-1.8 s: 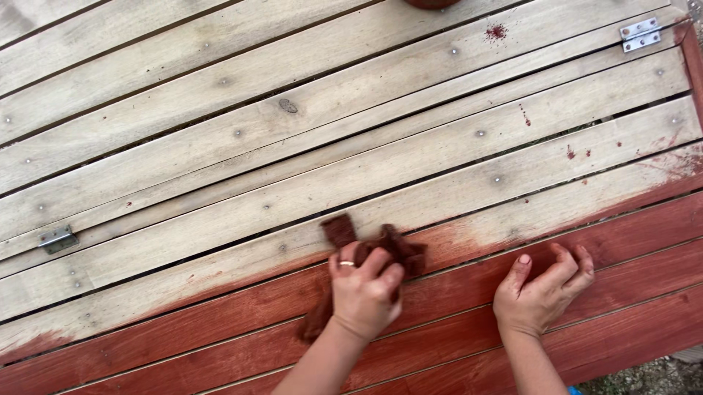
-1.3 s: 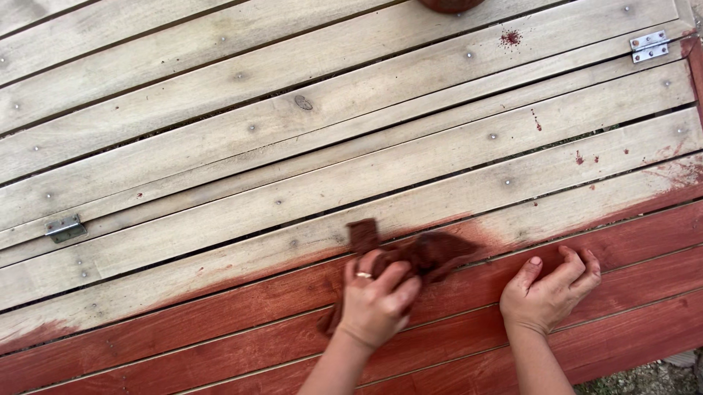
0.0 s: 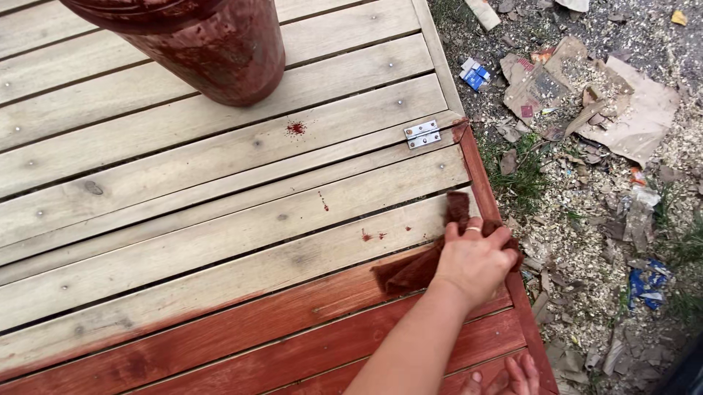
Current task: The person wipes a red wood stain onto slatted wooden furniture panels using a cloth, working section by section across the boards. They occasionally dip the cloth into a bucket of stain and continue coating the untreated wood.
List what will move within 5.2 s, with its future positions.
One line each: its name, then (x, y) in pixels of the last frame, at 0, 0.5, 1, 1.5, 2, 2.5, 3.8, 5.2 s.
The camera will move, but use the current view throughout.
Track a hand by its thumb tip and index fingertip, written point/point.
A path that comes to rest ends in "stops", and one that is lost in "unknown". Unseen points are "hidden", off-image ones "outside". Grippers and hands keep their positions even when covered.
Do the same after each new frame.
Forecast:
brown stain-soaked cloth: (445, 252) (375, 272) (346, 334) (349, 286) (288, 275) (497, 221) (494, 283) (517, 325)
left hand: (491, 277)/(506, 263) (367, 309)/(369, 294) (311, 357)/(316, 336) (189, 291)/(180, 275) (234, 240)/(234, 225) (268, 248)/(264, 217) (224, 261)/(221, 234) (231, 241)/(229, 216)
right hand: (485, 357)/(518, 354) (423, 341)/(453, 330) (412, 331)/(375, 296) (360, 284)/(376, 256) (282, 294)/(288, 285) (491, 228)/(520, 229) (478, 294)/(497, 291) (483, 330)/(512, 322)

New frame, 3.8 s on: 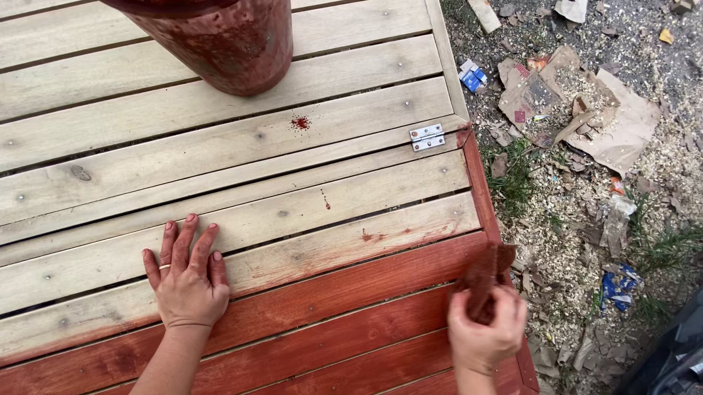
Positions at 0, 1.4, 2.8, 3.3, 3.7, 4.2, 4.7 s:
brown stain-soaked cloth: (485, 281) (505, 321) (524, 362) (489, 287) (447, 136) (485, 286) (455, 275)
left hand: (218, 254)/(216, 227) (226, 234)/(225, 208) (364, 237)/(379, 210) (363, 213)/(378, 182) (364, 222)/(377, 191) (368, 220)/(382, 188) (388, 197)/(398, 165)
right hand: (470, 291)/(488, 288) (473, 325)/(500, 318) (521, 371)/(554, 375) (484, 292)/(505, 284) (442, 137)/(456, 120) (483, 310)/(491, 295) (448, 292)/(477, 252)

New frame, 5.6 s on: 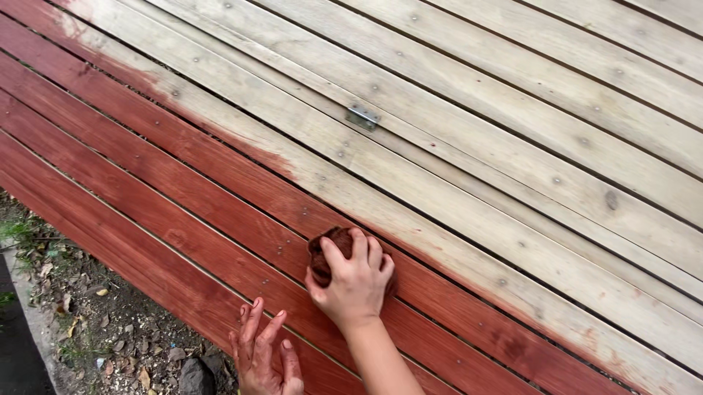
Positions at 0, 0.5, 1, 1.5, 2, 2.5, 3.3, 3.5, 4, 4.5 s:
brown stain-soaked cloth: (338, 257) (323, 246) outside outside outside (329, 365) outside outside outside outside
left hand: (282, 342)/(281, 315) (277, 327)/(277, 297) outside/(509, 374) outside outside (272, 366)/(276, 344) (369, 393)/(379, 367) outside/(433, 384) outside outside
right hand: (311, 272)/(324, 241) (293, 275)/(294, 239) outside outside outside outside/(285, 371) outside outside outside outside

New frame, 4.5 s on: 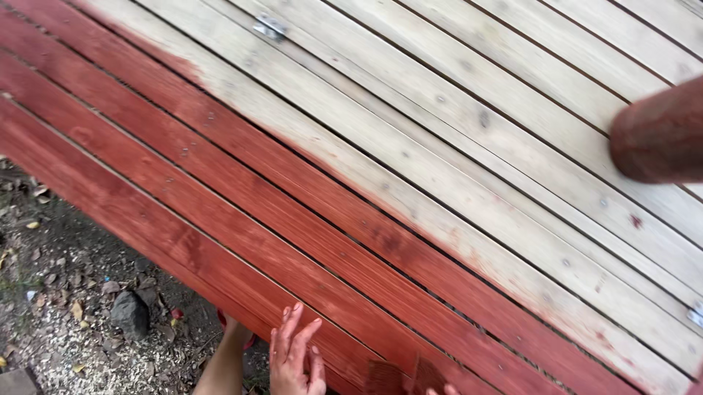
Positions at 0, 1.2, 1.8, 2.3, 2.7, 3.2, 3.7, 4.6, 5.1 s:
brown stain-soaked cloth: (409, 379) (71, 131) (15, 66) outside outside outside outside (49, 133) (167, 228)
left hand: (310, 350)/(316, 323) (83, 177)/(62, 170) outside outside outside outside outside (73, 200)/(77, 174) (164, 298)/(174, 257)
right hand: (427, 379)/(424, 347) (79, 161)/(46, 116) (7, 81)/outside outside outside outside outside (39, 164)/(28, 141) (152, 261)/(147, 231)

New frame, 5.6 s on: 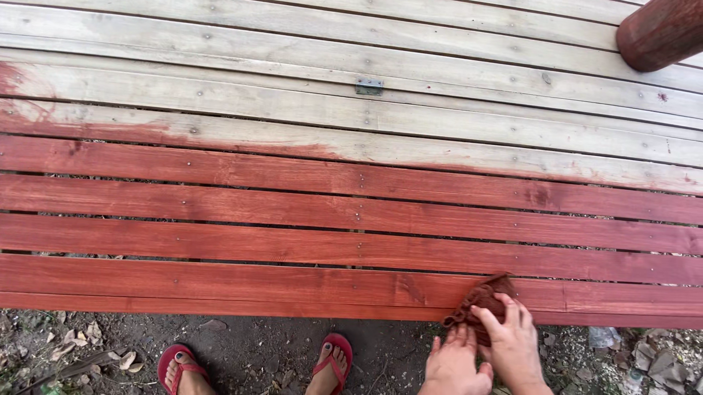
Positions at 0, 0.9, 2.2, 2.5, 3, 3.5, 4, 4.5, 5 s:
brown stain-soaked cloth: (483, 307) (414, 281) (238, 183) (279, 189) (419, 201) (567, 223) (633, 230) (631, 236) (632, 237)
left hand: (490, 368)/(469, 324) (389, 274)/(386, 253) (193, 229)/(187, 212) (196, 212)/(194, 198) (318, 222)/(316, 206) (499, 237)/(495, 222) (549, 245)/(557, 213) (577, 208)/(587, 187) (575, 209)/(593, 188)
right hand: (479, 343)/(473, 306) (434, 282)/(438, 259) (207, 203)/(201, 174) (255, 211)/(246, 186) (397, 223)/(390, 197) (547, 241)/(539, 216) (604, 238)/(604, 220) (602, 229)/(604, 224) (604, 233)/(605, 227)

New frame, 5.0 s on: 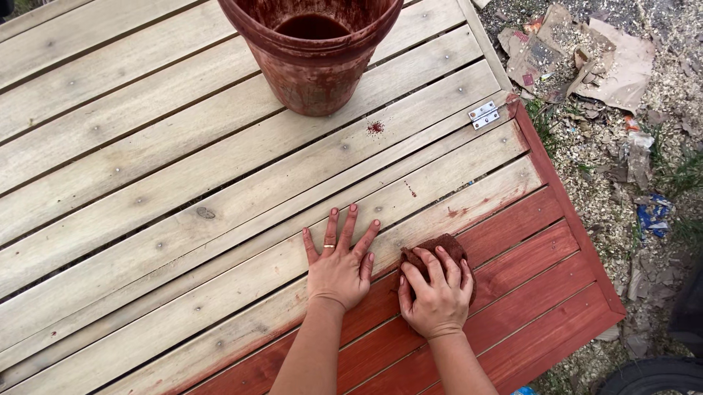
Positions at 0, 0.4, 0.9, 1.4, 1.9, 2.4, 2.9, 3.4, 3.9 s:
brown stain-soaked cloth: (435, 263) (431, 269) (526, 210) (589, 208) (486, 209) (533, 163) (389, 94) (406, 76) (420, 60)
red-stained plastic bucket: (311, 46) (311, 46) (311, 46) (311, 46) (311, 46) (324, 46) (373, 88) (407, 97) (369, 49)
left hand: (371, 254)/(377, 220) (364, 262)/(371, 227) (356, 261)/(361, 228) (357, 253)/(363, 219) (265, 60)/(209, 95) (302, 103)/(271, 90) (362, 153)/(324, 121) (395, 179)/(353, 134) (349, 112)/(313, 88)
right hand: (405, 275)/(406, 264) (398, 286)/(398, 273) (506, 233)/(501, 222) (621, 176)/(631, 182) (527, 194)/(529, 192) (608, 136)/(629, 123) (420, 70)/(402, 53) (377, 126)/(375, 93) (448, 68)/(471, 23)

